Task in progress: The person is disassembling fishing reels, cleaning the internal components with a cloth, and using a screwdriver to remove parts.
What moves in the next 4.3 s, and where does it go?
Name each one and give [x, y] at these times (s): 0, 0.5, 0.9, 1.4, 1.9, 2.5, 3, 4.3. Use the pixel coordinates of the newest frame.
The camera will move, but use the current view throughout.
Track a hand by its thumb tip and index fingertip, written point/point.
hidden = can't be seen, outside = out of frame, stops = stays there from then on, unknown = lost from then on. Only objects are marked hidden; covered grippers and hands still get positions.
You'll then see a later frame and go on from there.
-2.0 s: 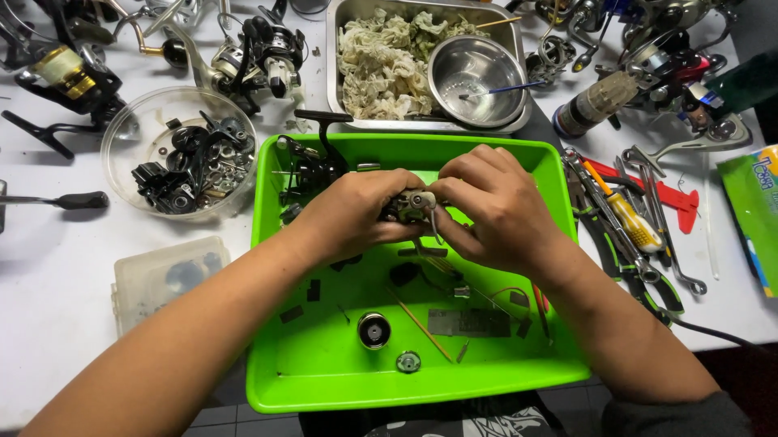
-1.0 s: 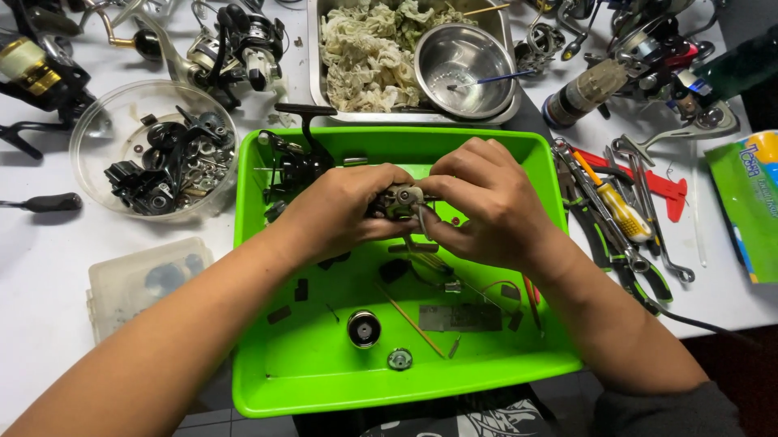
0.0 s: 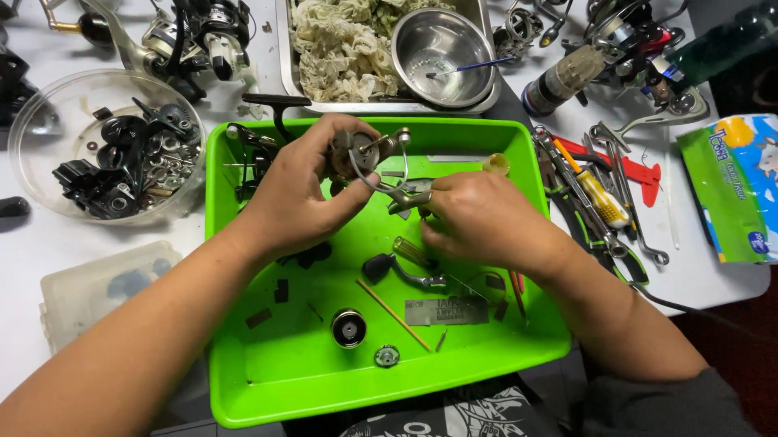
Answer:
silver fishing reel body: [344, 168] [372, 201] [369, 199] [369, 182] [375, 180] [355, 159] [335, 149] [351, 210]
reel rotor with wire bail: [361, 151] [389, 195] [389, 195] [473, 139] [509, 145] [504, 155] [486, 171] [424, 321]
left hand: [377, 178]/[374, 144] [391, 225]/[403, 170] [394, 231]/[398, 149] [391, 211]/[393, 128] [390, 210]/[399, 136] [371, 194]/[363, 132] [354, 184]/[333, 123] [348, 241]/[361, 193]
right hand: [426, 226]/[447, 219] [404, 252]/[400, 154] [396, 229]/[388, 175] [474, 159]/[466, 132] [534, 137]/[499, 129] [531, 149]/[513, 128] [499, 185]/[497, 148] [456, 298]/[443, 273]

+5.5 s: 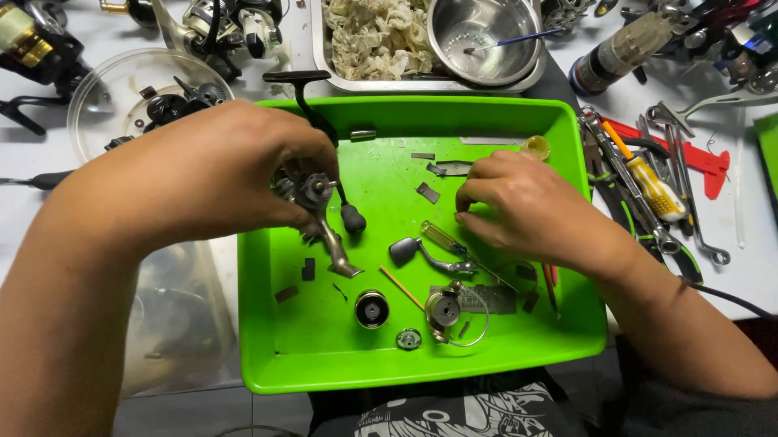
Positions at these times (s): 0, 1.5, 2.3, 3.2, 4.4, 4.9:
silver fishing reel body: [310, 194] [304, 286] stops
small brass nut: hidden [482, 72] [449, 26] [437, 13] [457, 47] [458, 53]
small dark sandpaper scrap: [435, 169] [435, 169] [436, 167] hidden hidden [465, 45]
left hand: [310, 237]/[328, 183] [489, 67]/[504, 41] [448, 33]/[456, 15] [436, 18]/[443, 2] [461, 60]/[468, 17] [454, 60]/[465, 32]
right hand: [460, 221]/[468, 209] [480, 98]/[478, 90] [457, 160]/[446, 144] [458, 179]/[418, 162] [464, 51]/[464, 32] [467, 53]/[475, 21]

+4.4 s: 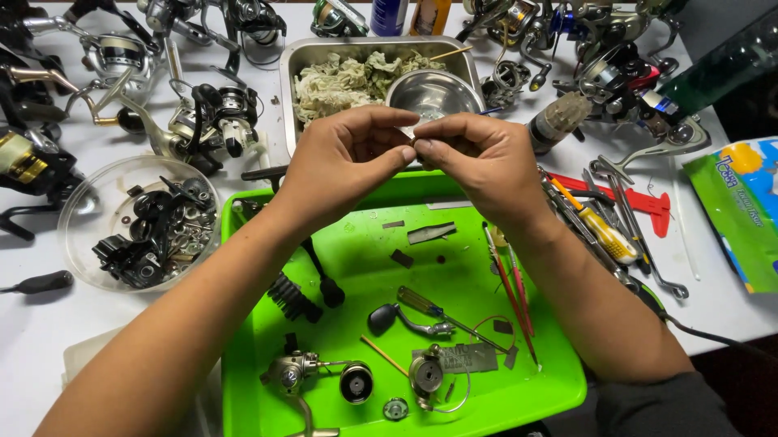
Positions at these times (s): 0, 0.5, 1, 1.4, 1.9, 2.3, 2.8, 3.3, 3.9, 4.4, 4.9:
left hand: [416, 156]/[418, 121] [411, 155]/[417, 132] [407, 151]/[413, 142] [412, 152]/[415, 147] [414, 148]/[415, 146] [415, 147]/[415, 137] [414, 147]/[415, 132] [413, 150]/[420, 135] [417, 145]/[425, 128] [413, 152]/[421, 136] [381, 104]/[392, 83]
right hand: [419, 147]/[417, 131] [422, 146]/[426, 119] [420, 153]/[414, 151] [426, 150]/[418, 156] [426, 149]/[418, 160] [424, 148]/[415, 152] [426, 150]/[418, 145] [422, 155]/[418, 151] [432, 147]/[427, 144] [420, 150]/[416, 140] [418, 156]/[418, 147]

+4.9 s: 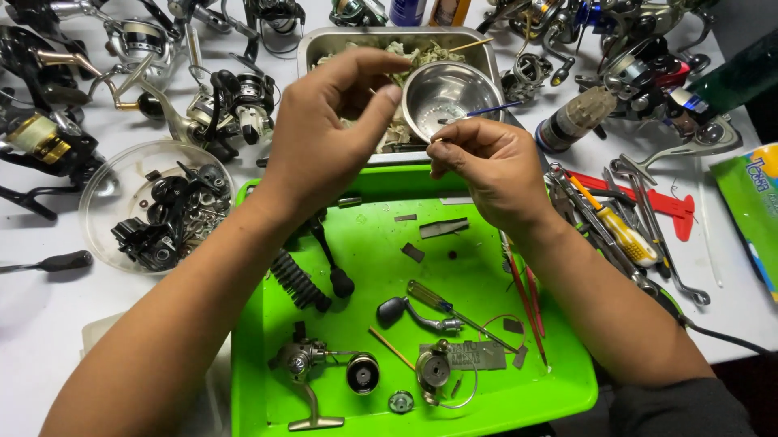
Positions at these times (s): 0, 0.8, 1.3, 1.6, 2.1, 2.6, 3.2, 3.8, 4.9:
small dark sandpaper scrap: [436, 141] [434, 135] [445, 210] [435, 244] stops
crumpled off-white rag: hidden hidden hidden hidden [364, 72] [344, 66] [334, 54] [336, 48] [332, 43]
left hand: [398, 94]/[411, 72] [429, 139]/[445, 119] [417, 216]/[428, 210] [403, 255]/[412, 258] [331, 80]/[341, 68] [332, 83]/[329, 37] [327, 50]/[325, 39] [335, 55]/[336, 48] [321, 52]/[339, 37]
right hand: [434, 149]/[435, 140] [436, 143]/[435, 137] [452, 210]/[442, 198] [449, 184]/[433, 180] [382, 93]/[390, 100] [356, 65]/[372, 75] [340, 53]/[338, 38] [340, 61]/[341, 51] [334, 53]/[332, 44]

